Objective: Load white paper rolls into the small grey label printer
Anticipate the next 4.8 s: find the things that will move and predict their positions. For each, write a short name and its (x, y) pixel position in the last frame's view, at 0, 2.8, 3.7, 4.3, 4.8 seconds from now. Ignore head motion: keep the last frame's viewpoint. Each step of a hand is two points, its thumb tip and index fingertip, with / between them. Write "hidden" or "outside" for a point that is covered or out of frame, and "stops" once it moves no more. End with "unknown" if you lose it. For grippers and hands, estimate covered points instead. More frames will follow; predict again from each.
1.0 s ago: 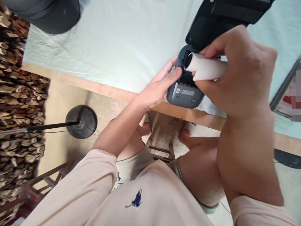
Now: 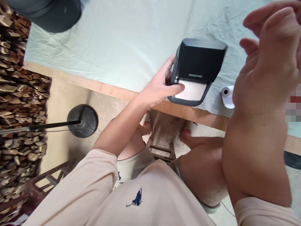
small grey label printer: (195, 72) (200, 67) (198, 67) (195, 70) (200, 70)
white paper roll with wide black core: (191, 90) (275, 70) (281, 69) (286, 68) (286, 68)
white paper roll with narrow core: (228, 96) (228, 96) (273, 52) (199, 76) (197, 81)
left hand: (176, 82)/(182, 54) (182, 60)/(198, 55) (183, 60)/(197, 57) (182, 60)/(194, 65) (177, 83)/(184, 55)
right hand: (276, 21)/outside (275, 76)/(282, 52) (268, 52)/(280, 61) (205, 78)/(210, 78) (259, 58)/outside

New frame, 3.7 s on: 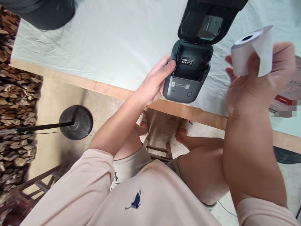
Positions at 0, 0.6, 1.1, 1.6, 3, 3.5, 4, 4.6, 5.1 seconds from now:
small grey label printer: (189, 66) (187, 69) (192, 70) (188, 73) (190, 77) (191, 69) (189, 67) stops
white paper roll with wide black core: (262, 69) (265, 68) (265, 68) (265, 68) (265, 68) (265, 68) (265, 68) (254, 67) (281, 44)
white paper roll with narrow core: (252, 53) (190, 74) (189, 80) (180, 95) (193, 84) hidden hidden (223, 54) (223, 54)
left hand: (175, 60)/(188, 57) (175, 59)/(186, 65) (171, 82)/(177, 56) (179, 65)/(190, 57) (184, 73)/(197, 64) (178, 65)/(191, 63) (176, 60)/(188, 64) (176, 61)/(189, 63) (177, 61)/(190, 61)
right hand: (249, 53)/(261, 62) (196, 77)/(200, 77) (241, 58)/(274, 7) (195, 72)/(204, 43) (195, 84)/(194, 58) unknown

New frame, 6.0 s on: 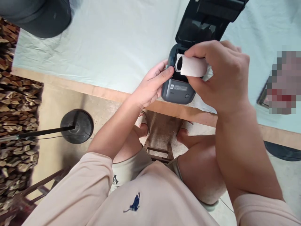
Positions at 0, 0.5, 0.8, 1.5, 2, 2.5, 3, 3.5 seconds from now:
small grey label printer: (183, 70) (183, 68) (184, 69) (181, 67) (185, 73) (182, 76) (186, 80) (187, 81)
white paper roll with wide black core: (192, 66) (191, 67) (194, 69) (178, 70) (183, 90) (171, 98) (177, 108) (179, 112)
left hand: (175, 64)/(186, 59) (173, 63)/(183, 61) (174, 68)/(185, 63) (175, 67)/(180, 62) (181, 90)/(184, 60) (177, 74)/(181, 62) (180, 82)/(183, 65) (181, 83)/(185, 66)
right hand: (192, 73)/(185, 61) (190, 71)/(186, 65) (193, 76)/(189, 68) (178, 84)/(182, 82) (254, 35)/(265, 2) (178, 83)/(197, 45) (184, 92)/(205, 59) (184, 92)/(204, 59)

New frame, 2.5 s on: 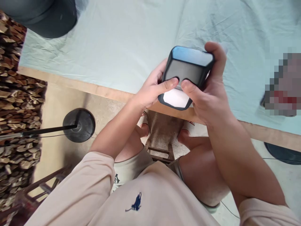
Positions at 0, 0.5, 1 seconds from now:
small grey label printer: (186, 77) (190, 81) (190, 81)
white paper roll with wide black core: (176, 98) (180, 103) (179, 103)
left hand: (181, 75)/(185, 63) (184, 83)/(187, 66) (184, 84)/(188, 67)
right hand: (182, 84)/(202, 46) (188, 93)/(209, 60) (187, 92)/(208, 60)

